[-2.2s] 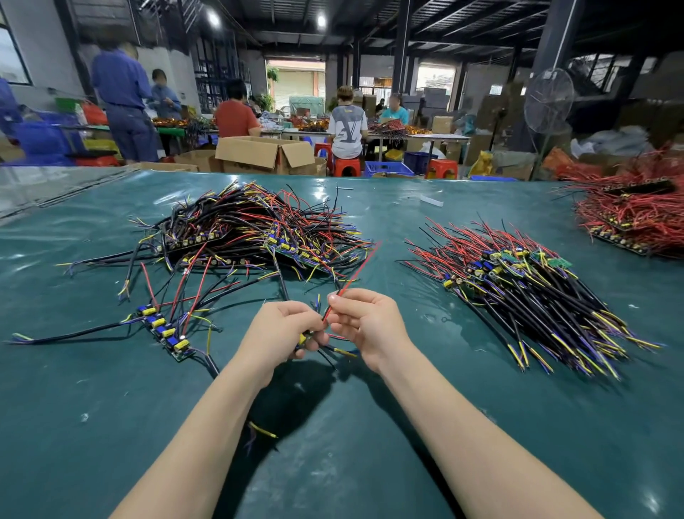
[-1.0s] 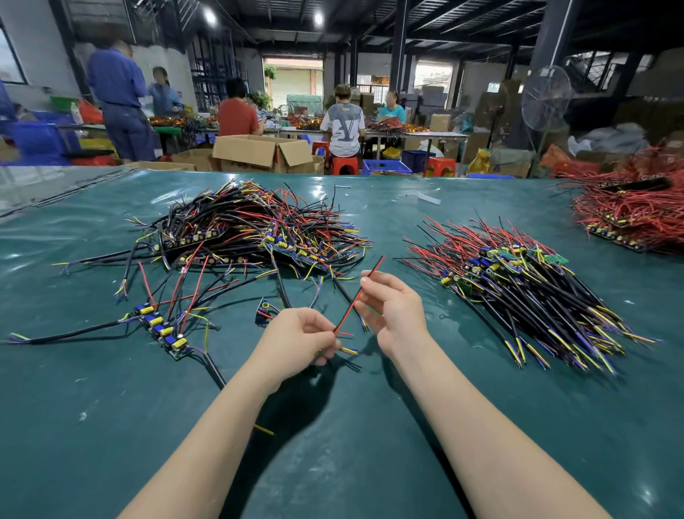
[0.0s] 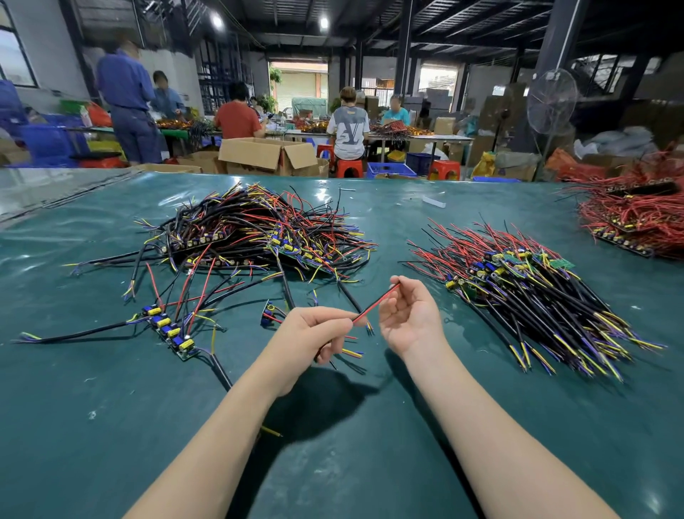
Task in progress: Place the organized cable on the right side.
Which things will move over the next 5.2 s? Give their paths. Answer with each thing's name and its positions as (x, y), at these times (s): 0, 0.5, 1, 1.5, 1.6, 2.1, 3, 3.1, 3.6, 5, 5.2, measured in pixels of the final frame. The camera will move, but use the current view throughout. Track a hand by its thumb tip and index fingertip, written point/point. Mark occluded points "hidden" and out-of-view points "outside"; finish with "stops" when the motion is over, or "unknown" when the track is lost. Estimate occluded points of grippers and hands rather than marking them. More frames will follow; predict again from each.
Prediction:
black cable with small circuit board and red lead: (348, 324) (321, 311) (325, 351) (326, 358) (324, 359) (324, 331) (278, 280) (280, 278) (291, 287) (292, 287) (299, 284)
left hand: (350, 323)/(370, 327) (318, 310)/(336, 314) (334, 338)/(353, 325) (338, 348)/(356, 341) (339, 348)/(357, 342) (332, 315)/(324, 300) (265, 263)/(264, 257) (268, 258)/(267, 253) (283, 275)/(281, 265) (307, 297)/(299, 277) (311, 296)/(304, 275)
right hand: (391, 278)/(390, 279) (315, 301)/(308, 304) (344, 296)/(347, 303) (384, 278)/(390, 274) (394, 274)/(399, 271) (334, 297)/(325, 309) (287, 298)/(279, 295) (293, 302)/(282, 297) (313, 296)/(311, 300) (317, 301)/(334, 307) (320, 303)/(328, 307)

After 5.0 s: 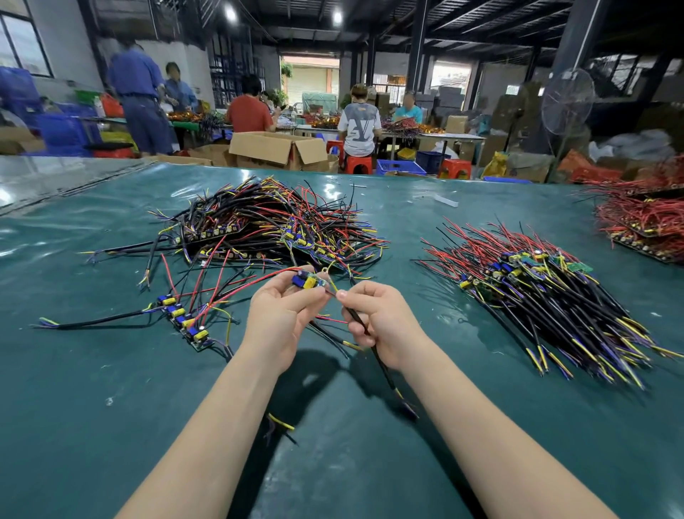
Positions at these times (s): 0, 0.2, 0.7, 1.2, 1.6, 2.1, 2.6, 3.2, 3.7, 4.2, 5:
black cable with small circuit board and red lead: (308, 281) (315, 278) (304, 276) (315, 281) (343, 295) (356, 292) (360, 290) (353, 278) (366, 268) (379, 270) (406, 269)
left hand: (323, 292)/(316, 271) (327, 290)/(321, 270) (316, 282)/(308, 266) (331, 297)/(329, 295) (343, 311)/(348, 316) (351, 316)/(357, 327) (336, 306)/(342, 327) (341, 298)/(353, 314) (354, 294)/(365, 309) (360, 308)/(378, 316) (361, 312)/(380, 322)
right hand: (333, 296)/(350, 302) (335, 299)/(343, 302) (323, 307)/(323, 322) (327, 318)/(331, 322) (336, 288)/(340, 300) (351, 282)/(356, 292) (355, 276)/(359, 290) (334, 292)/(336, 298) (347, 278)/(350, 288) (358, 281)/(361, 289) (389, 267)/(388, 277)

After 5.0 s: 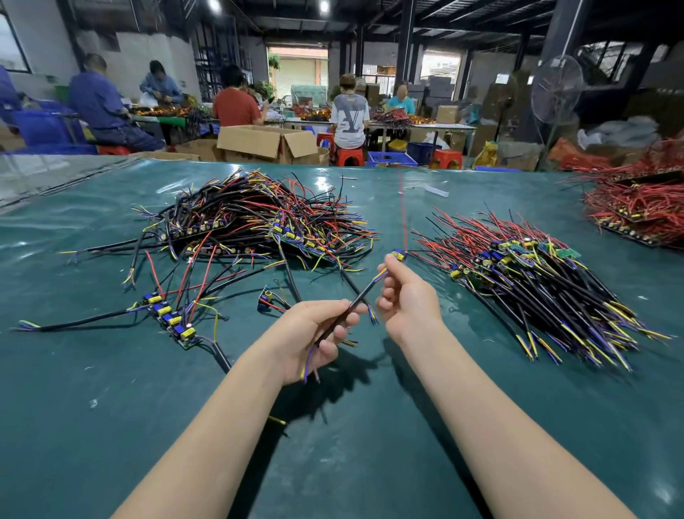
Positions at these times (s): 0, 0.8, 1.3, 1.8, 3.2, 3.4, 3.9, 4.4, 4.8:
black cable with small circuit board and red lead: (394, 259) (432, 256) (430, 268) (433, 262) (441, 265) (435, 268) (434, 264) (410, 259) (387, 256)
left hand: (351, 303)/(369, 313) (359, 321)/(350, 346) (382, 319)/(379, 356) (386, 324)/(395, 347) (361, 315)/(363, 342) (367, 309)/(344, 350) (374, 310)/(357, 354) (354, 315)/(351, 363) (356, 294)/(362, 323)
right hand: (379, 257)/(377, 268) (422, 253)/(422, 266) (422, 262)/(420, 273) (426, 259)/(422, 268) (431, 257)/(425, 266) (427, 261)/(423, 271) (427, 259)/(423, 268) (406, 256)/(401, 266) (377, 257)/(376, 273)

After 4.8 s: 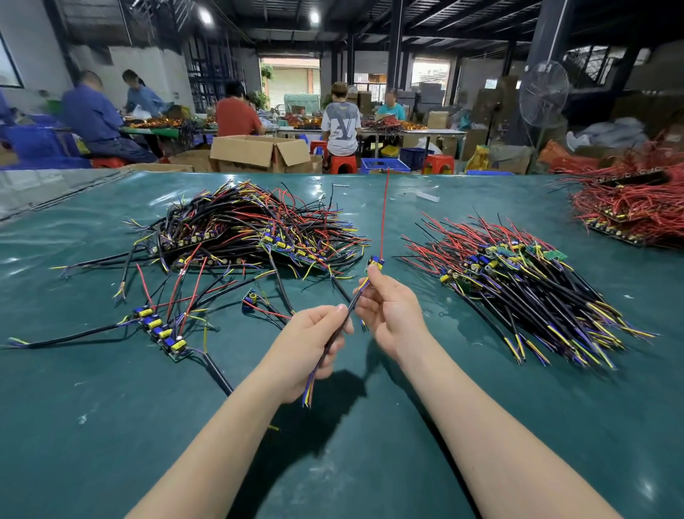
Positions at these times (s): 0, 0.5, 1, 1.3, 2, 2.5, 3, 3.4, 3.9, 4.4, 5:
black cable with small circuit board and red lead: (374, 264) (392, 267) (417, 268) (423, 271) (419, 272) (339, 279) (326, 294) (335, 301) (328, 287) (327, 303) (327, 312)
left hand: (344, 303)/(349, 331) (358, 333)/(351, 349) (341, 334)/(328, 351) (350, 331)/(348, 354) (349, 357)/(355, 370) (324, 303)/(340, 319) (316, 303)/(330, 316) (322, 306)/(333, 322) (316, 293)/(327, 307) (317, 309)/(327, 324) (314, 318)/(324, 334)
right hand: (365, 265)/(364, 281) (377, 271)/(381, 277) (400, 268)/(413, 272) (405, 274)/(420, 274) (406, 270)/(416, 273) (321, 293)/(339, 285) (321, 284)/(328, 288) (337, 285)/(337, 290) (353, 274)/(346, 276) (377, 277)/(372, 280) (408, 269)/(409, 274)

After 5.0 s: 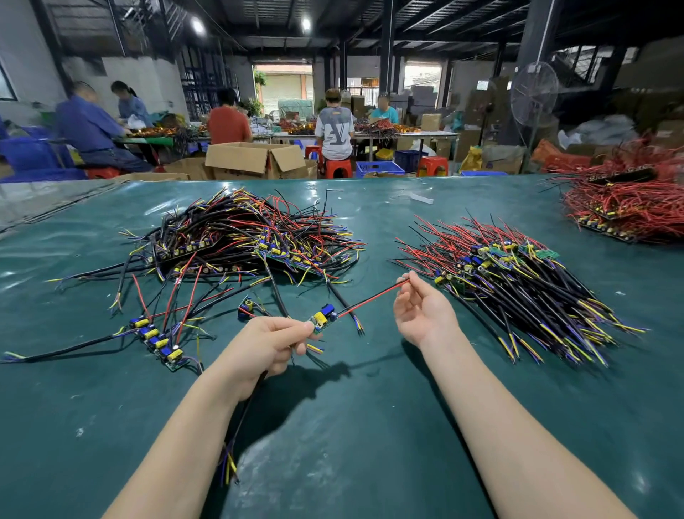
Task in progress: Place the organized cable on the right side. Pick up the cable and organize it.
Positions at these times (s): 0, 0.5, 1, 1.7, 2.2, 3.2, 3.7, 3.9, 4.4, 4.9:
black cable with small circuit board and red lead: (323, 317) (313, 301) (321, 310) (280, 285) (321, 278) (486, 246) hidden hidden hidden hidden
black cable with small circuit board and red lead: (247, 309) (247, 309) (247, 309) (247, 309) (247, 309) (247, 309) (280, 309) (283, 316) (318, 331) (318, 318)
left hand: (310, 323)/(320, 339) (302, 311)/(313, 322) (311, 319)/(320, 332) (284, 296)/(294, 302) (331, 305)/(332, 288) (349, 335)/(351, 326) (339, 335)/(339, 349) (290, 307)/(289, 296) (301, 327)/(310, 309) (319, 322)/(314, 316)
right hand: (402, 272)/(403, 277) (359, 287)/(343, 290) (339, 290)/(345, 292) (371, 275)/(374, 283) (316, 288)/(320, 286) (490, 241)/(487, 228) (329, 337)/(321, 349) (323, 334)/(328, 345) (325, 336)/(310, 321) (317, 314)/(318, 311)

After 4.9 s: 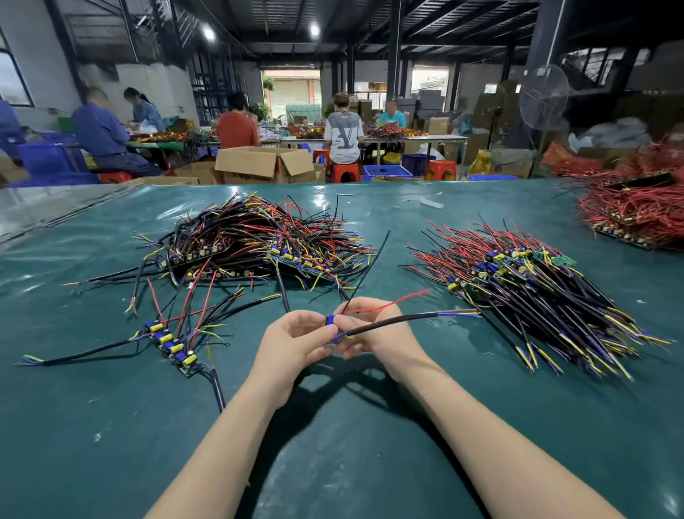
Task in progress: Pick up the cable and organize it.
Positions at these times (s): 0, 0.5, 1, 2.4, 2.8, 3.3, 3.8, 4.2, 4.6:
black cable with small circuit board and red lead: (332, 325) (327, 328) (325, 343) (326, 352) (332, 353) stops
left hand: (332, 330)/(327, 323) (333, 328)/(333, 320) (340, 322)/(331, 329) (340, 336)/(346, 345) (338, 340)/(355, 338) (337, 341)/(351, 343) (344, 338)/(352, 348) (347, 341)/(350, 351) (348, 343)/(351, 351)
right hand: (331, 321)/(332, 318) (333, 320)/(332, 319) (336, 319)/(336, 315) (342, 314)/(345, 310) (351, 311)/(351, 301) (351, 306)/(355, 301) (364, 297)/(367, 295) (369, 290)/(374, 291) (377, 286)/(380, 285)

